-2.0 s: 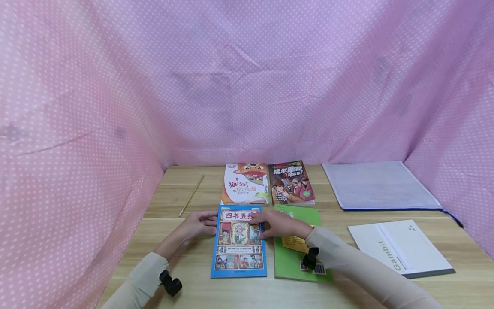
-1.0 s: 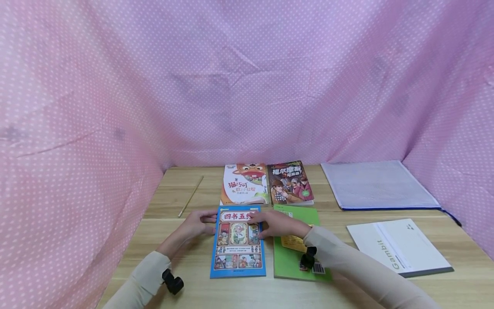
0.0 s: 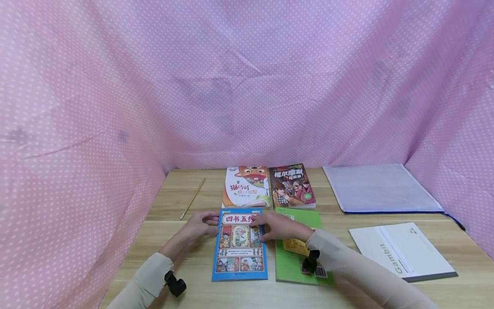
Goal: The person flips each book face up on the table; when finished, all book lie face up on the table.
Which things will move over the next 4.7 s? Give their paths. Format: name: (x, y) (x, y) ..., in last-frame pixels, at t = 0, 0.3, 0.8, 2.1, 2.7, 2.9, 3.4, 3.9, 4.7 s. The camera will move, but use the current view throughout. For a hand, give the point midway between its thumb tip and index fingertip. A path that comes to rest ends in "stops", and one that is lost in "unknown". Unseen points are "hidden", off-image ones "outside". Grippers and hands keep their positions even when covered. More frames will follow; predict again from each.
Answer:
left hand: (216, 226) (218, 218) (249, 222) (277, 245) stops
right hand: (251, 235) (255, 232) (268, 228) (300, 226) (310, 225) (312, 225) (316, 226) stops

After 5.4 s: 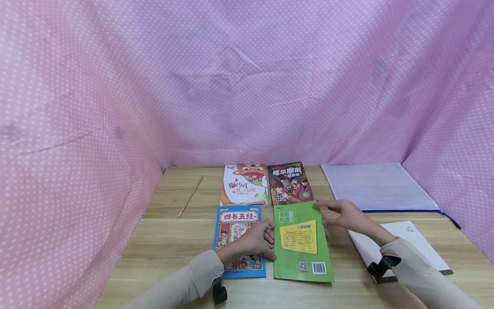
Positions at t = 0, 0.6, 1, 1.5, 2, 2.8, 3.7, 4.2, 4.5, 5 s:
green paperback book: (301, 239) (299, 236) (298, 235) (300, 235) (303, 235) (302, 235) (300, 235) (295, 234) (292, 233) (288, 233)
left hand: (276, 246) (276, 248) (276, 248) (281, 248) (288, 248) (293, 245) (296, 224) (290, 220) (284, 217) (277, 213)
right hand: (317, 215) (310, 207) (308, 206) (309, 203) (308, 201) (301, 199) (299, 202) (291, 211) (288, 218) (284, 222)

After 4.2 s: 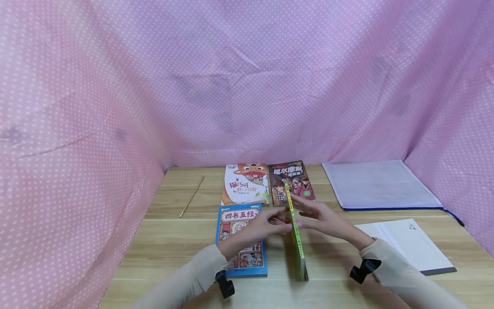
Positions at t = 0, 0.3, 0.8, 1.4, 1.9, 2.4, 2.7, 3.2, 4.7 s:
green paperback book: (296, 233) (292, 232) (288, 232) (284, 233) (281, 235) (280, 235) (278, 235) (277, 237) (286, 238)
left hand: (290, 219) (284, 215) (277, 212) (271, 211) (264, 212) (260, 214) (258, 216) (256, 220) (261, 226)
right hand: (292, 210) (288, 216) (285, 220) (283, 224) (284, 230) (284, 232) (285, 232) (285, 233) (296, 233)

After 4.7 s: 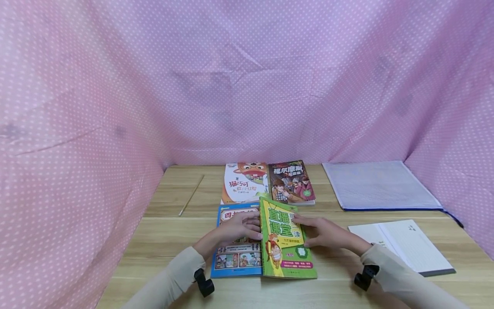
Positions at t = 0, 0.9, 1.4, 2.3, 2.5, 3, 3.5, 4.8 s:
green paperback book: (286, 238) (294, 238) (297, 238) (297, 239) (297, 239) (297, 239) (296, 239) (301, 240)
left hand: (261, 226) (268, 226) (272, 228) (272, 230) (272, 231) (272, 232) (272, 232) (276, 232)
right hand: (296, 233) (304, 233) (306, 233) stops

